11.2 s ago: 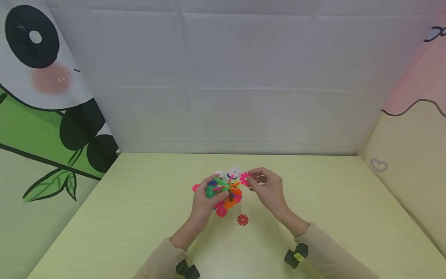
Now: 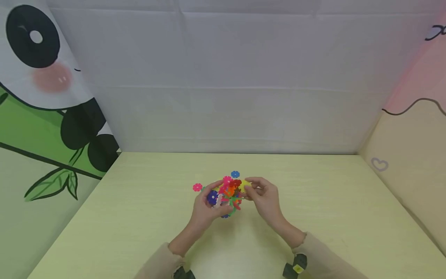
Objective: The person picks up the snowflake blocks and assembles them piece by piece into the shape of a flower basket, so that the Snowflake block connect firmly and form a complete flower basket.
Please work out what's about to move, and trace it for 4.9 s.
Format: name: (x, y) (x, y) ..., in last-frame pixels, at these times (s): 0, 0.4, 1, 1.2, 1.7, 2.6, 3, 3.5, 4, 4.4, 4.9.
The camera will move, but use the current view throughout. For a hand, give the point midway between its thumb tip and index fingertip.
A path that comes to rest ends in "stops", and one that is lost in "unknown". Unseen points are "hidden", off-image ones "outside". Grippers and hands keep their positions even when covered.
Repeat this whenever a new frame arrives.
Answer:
multicolored snowflake block basket: (226, 196) (226, 198) (225, 198) (225, 200) (226, 200) (231, 205) (223, 202) (204, 197) (211, 200) (220, 199) (223, 200)
yellow snowflake block: (245, 186) (243, 188) (241, 188) (241, 190) (241, 188) (237, 187) (227, 185) (207, 179) (214, 182) (224, 181) (229, 182)
dark blue snowflake block: hidden hidden hidden hidden hidden hidden hidden (235, 194) (243, 193) (240, 184) (239, 186)
left hand: (222, 191) (223, 191) (220, 189) (220, 190) (222, 189) (224, 194) (213, 193) (193, 188) (199, 189) (208, 189) (215, 189)
right hand: (238, 184) (236, 186) (234, 187) (235, 188) (235, 187) (234, 185) (230, 184) (228, 193) (235, 193) (235, 183) (233, 185)

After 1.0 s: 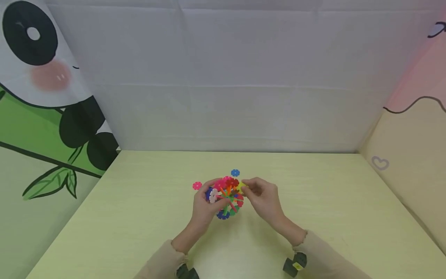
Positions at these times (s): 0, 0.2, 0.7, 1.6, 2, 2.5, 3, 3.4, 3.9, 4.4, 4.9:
multicolored snowflake block basket: (225, 197) (225, 199) (226, 199) (231, 204) (223, 201) (204, 196) (211, 198) (220, 198) (223, 199) (222, 192) (222, 195)
yellow snowflake block: (241, 187) (241, 189) (241, 187) (237, 186) (227, 184) (207, 178) (214, 180) (224, 180) (229, 181) stops
dark blue snowflake block: hidden hidden hidden hidden hidden (235, 193) (243, 192) (240, 183) stops
left hand: (220, 188) (220, 189) (222, 188) (224, 193) (213, 192) (192, 187) (199, 188) (208, 188) (215, 188) (213, 184) (220, 192)

